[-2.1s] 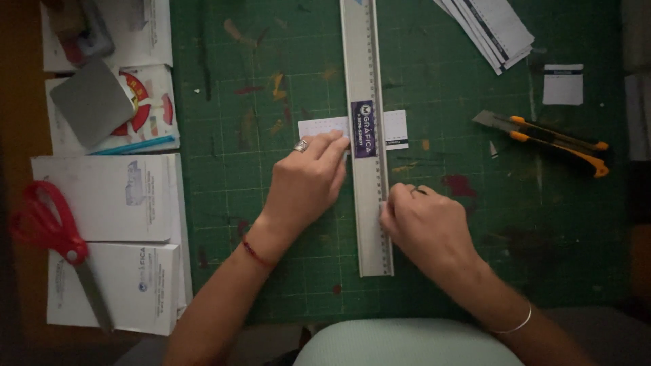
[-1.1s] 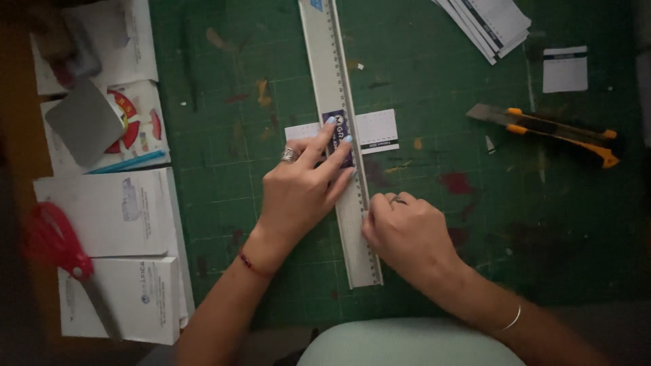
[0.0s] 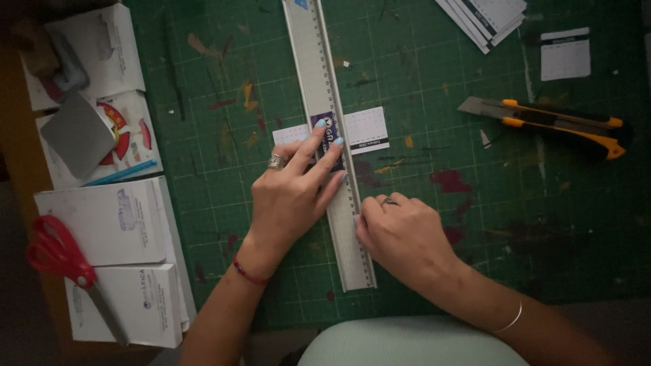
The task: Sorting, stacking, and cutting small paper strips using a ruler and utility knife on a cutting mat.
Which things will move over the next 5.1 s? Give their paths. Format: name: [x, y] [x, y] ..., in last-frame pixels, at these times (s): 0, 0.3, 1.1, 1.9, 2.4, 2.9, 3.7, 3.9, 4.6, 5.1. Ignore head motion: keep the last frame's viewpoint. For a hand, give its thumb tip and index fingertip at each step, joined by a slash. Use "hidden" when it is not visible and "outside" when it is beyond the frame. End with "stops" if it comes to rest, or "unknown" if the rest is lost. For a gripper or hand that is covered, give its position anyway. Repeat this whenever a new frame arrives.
orange and black utility knife: [544, 122] [544, 122] [544, 122] [533, 130] [380, 150] [362, 153] [369, 191] [372, 197] [379, 166] [366, 172]
left hand: [340, 172]/[339, 146] [341, 173]/[339, 146] [342, 173]/[338, 146] [339, 174]/[339, 146] [341, 175]/[340, 133] [343, 168]/[343, 129] [345, 172]/[339, 133] stops
right hand: [358, 216]/[372, 224] [358, 219]/[372, 223] [357, 220]/[371, 223] [522, 155]/[529, 103] [391, 181]/[381, 119] [379, 182]/[361, 137] [387, 221]/[366, 179] [388, 227]/[368, 185] [386, 196]/[383, 145] [377, 199]/[366, 155]

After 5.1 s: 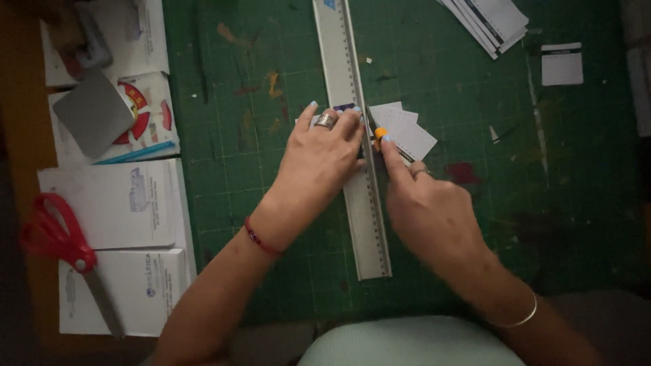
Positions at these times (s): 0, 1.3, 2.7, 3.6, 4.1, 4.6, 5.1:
orange and black utility knife: [390, 156] [507, 183] [478, 121] [506, 127] stops
small stack of printed paper squares: [404, 130] [404, 130] [393, 125] [394, 136] [390, 115] [572, 70] [555, 66]
left hand: [367, 159]/[360, 123] [358, 152]/[363, 119] [382, 141]/[377, 98] [372, 126]/[370, 122] [363, 133]/[365, 127] [357, 137]/[359, 136] [347, 155]/[356, 134]
right hand: [398, 183]/[389, 141] [527, 199]/[507, 169] [477, 130]/[455, 106] [430, 140]/[421, 112] [405, 118]/[399, 109] [579, 60]/[577, 60] [565, 68]/[550, 25]

